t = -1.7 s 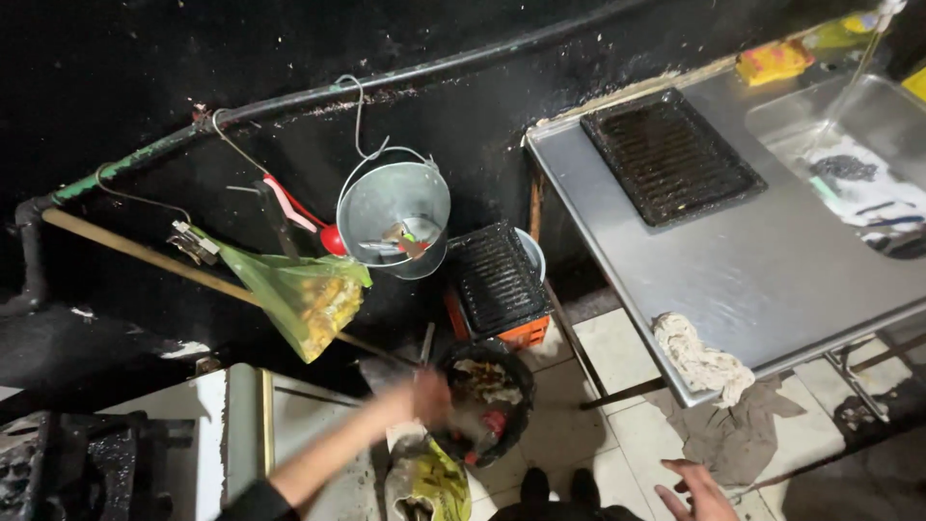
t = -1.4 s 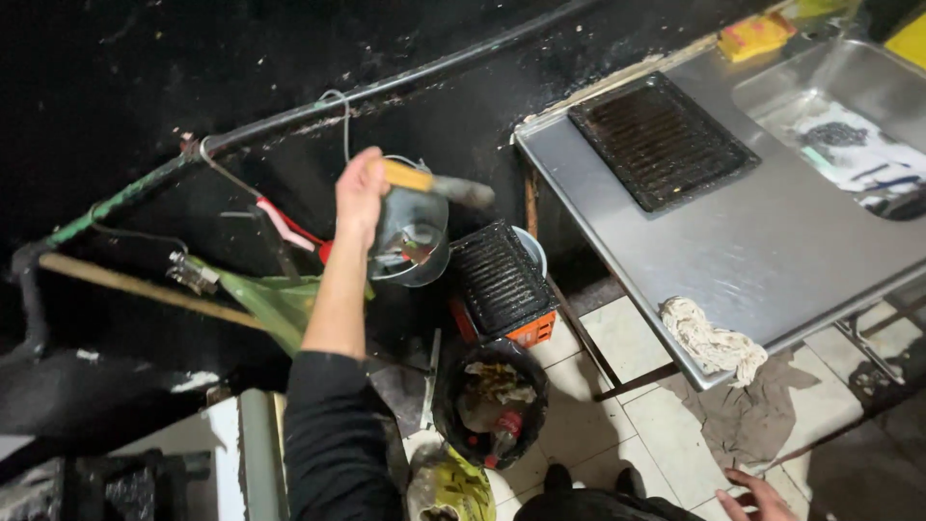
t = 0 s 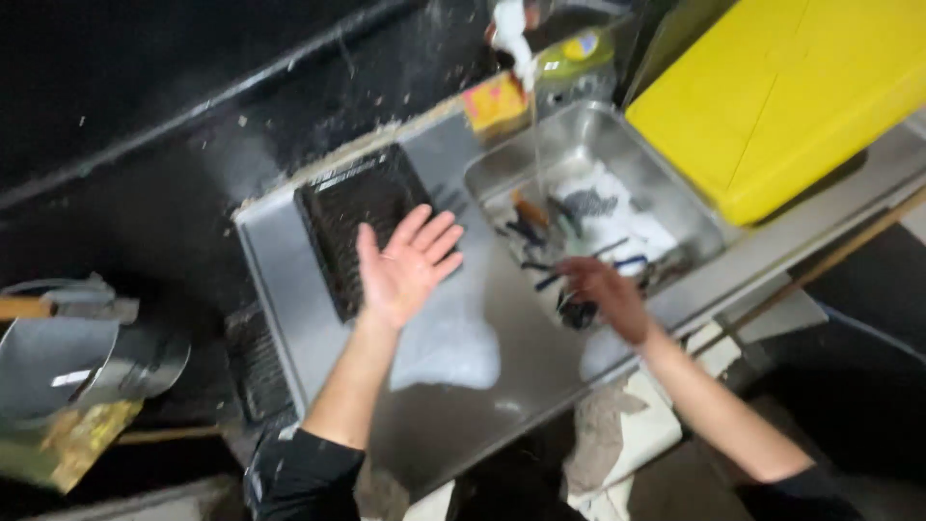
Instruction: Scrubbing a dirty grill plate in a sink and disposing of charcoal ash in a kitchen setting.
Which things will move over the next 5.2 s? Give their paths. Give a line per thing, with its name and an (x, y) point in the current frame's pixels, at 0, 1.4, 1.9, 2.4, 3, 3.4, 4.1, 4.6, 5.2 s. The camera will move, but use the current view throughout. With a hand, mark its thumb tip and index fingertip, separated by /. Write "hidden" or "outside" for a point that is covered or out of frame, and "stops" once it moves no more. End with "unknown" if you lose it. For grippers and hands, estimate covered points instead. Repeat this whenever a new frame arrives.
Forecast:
yellow dish soap bottle: (573, 55) (579, 59) (535, 103) (396, 208) (407, 205) (395, 177) (292, 269) (240, 337) (222, 310)
left hand: (363, 225)/(428, 209) (537, 204)/(524, 192) (407, 310)/(388, 298) (417, 308)/(391, 300) (373, 255)/(371, 244) (336, 270)/(338, 257) (346, 356)/(326, 349) (348, 362)/(330, 357) (339, 366)/(320, 361)
right hand: (591, 281)/(571, 264) (610, 43)/(605, 54) (541, 138)/(536, 105) (393, 184)/(394, 183) (421, 196)/(404, 197) (404, 188)/(401, 186) (314, 274)/(307, 249) (242, 334)/(244, 329) (231, 313)/(238, 297)

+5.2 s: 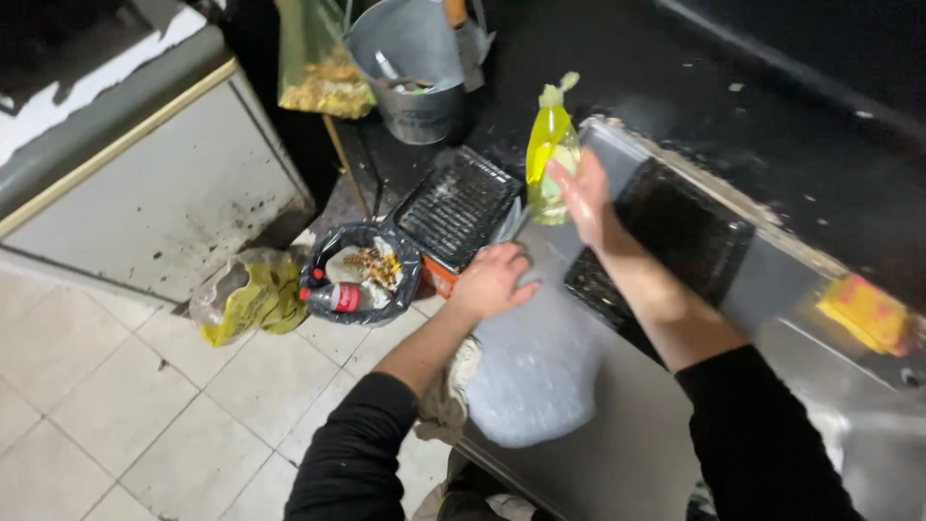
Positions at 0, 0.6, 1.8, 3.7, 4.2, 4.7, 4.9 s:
yellow dish soap bottle: (551, 159) outside outside stops
steel wool scourer: hidden hidden (786, 334) (684, 198) (615, 238) (667, 210) (634, 241)
left hand: (534, 289)/(527, 266) outside/(805, 483) (766, 381)/(749, 359) (606, 251)/(596, 239) (614, 251)/(602, 240) (606, 256)/(597, 243) (607, 256)/(599, 244)
right hand: (544, 166)/(556, 161) (874, 496)/(912, 475) (824, 372)/(856, 347) (725, 205)/(724, 204) (650, 263)/(663, 246) (680, 220)/(696, 215) (657, 268)/(666, 252)

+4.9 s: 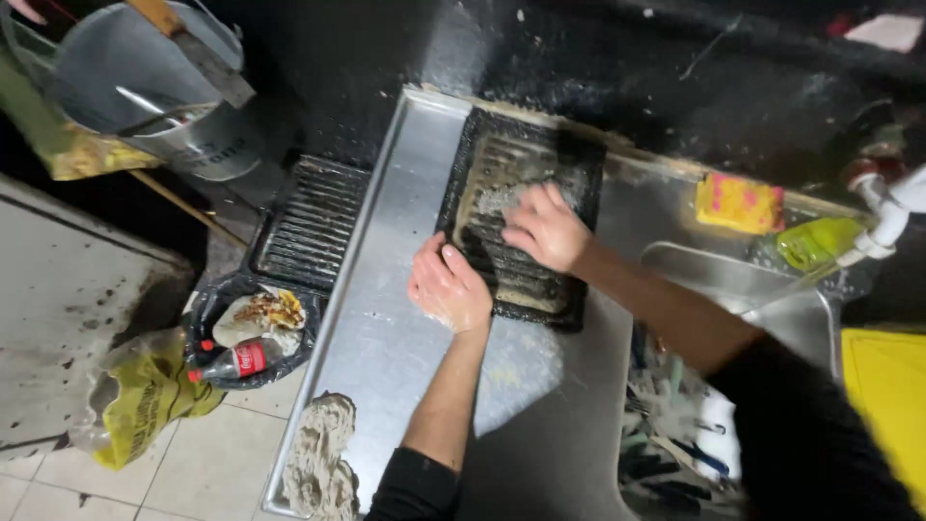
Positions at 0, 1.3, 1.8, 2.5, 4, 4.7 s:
steel wool scourer: (506, 201) (483, 154) (498, 134) (516, 263) (518, 235) (515, 250)
left hand: (448, 249)/(438, 237) (450, 249)/(442, 238) (496, 310)/(409, 253) (504, 305)/(414, 252) (511, 323)/(465, 224) (531, 318)/(450, 239)
right hand: (513, 235)/(517, 216) (463, 187)/(466, 178) (472, 148)/(479, 129) (512, 285)/(511, 273) (531, 281)/(525, 265) (538, 249)/(527, 241)

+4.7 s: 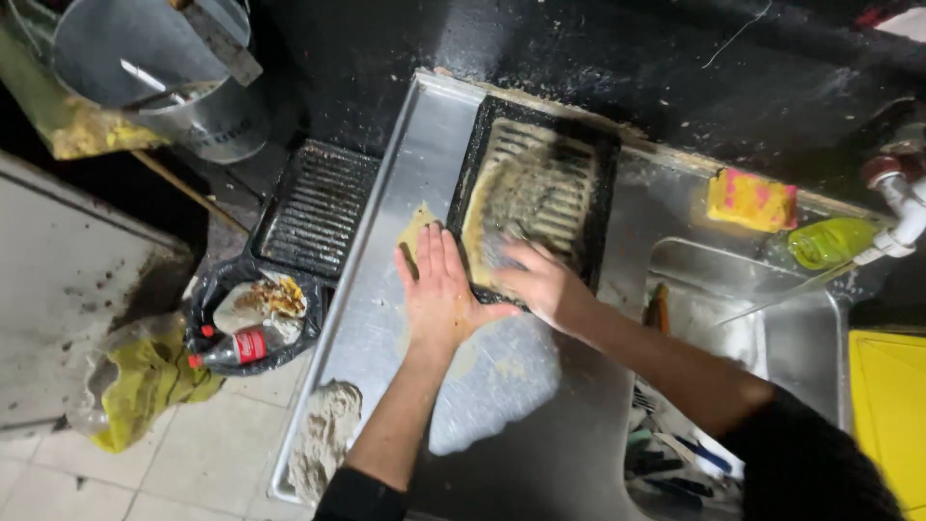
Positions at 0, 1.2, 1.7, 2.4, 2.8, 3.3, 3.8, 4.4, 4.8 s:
steel wool scourer: (505, 246) (561, 200) (540, 274) (515, 140) (534, 265) (531, 261) (495, 135) (531, 146) (528, 171)
left hand: (518, 316)/(438, 233) (491, 317)/(467, 252) (501, 312)/(469, 241) (506, 309)/(447, 226) (502, 302)/(440, 217) (508, 303)/(442, 216) (502, 312)/(438, 220) (493, 313)/(436, 222) (495, 306)/(438, 214)
right hand: (528, 246)/(516, 238) (542, 226)/(552, 201) (548, 262)/(550, 245) (512, 142)/(519, 137) (537, 286)/(522, 276) (524, 287)/(514, 273) (483, 154)/(489, 133) (506, 180)/(515, 166) (511, 191)/(520, 187)

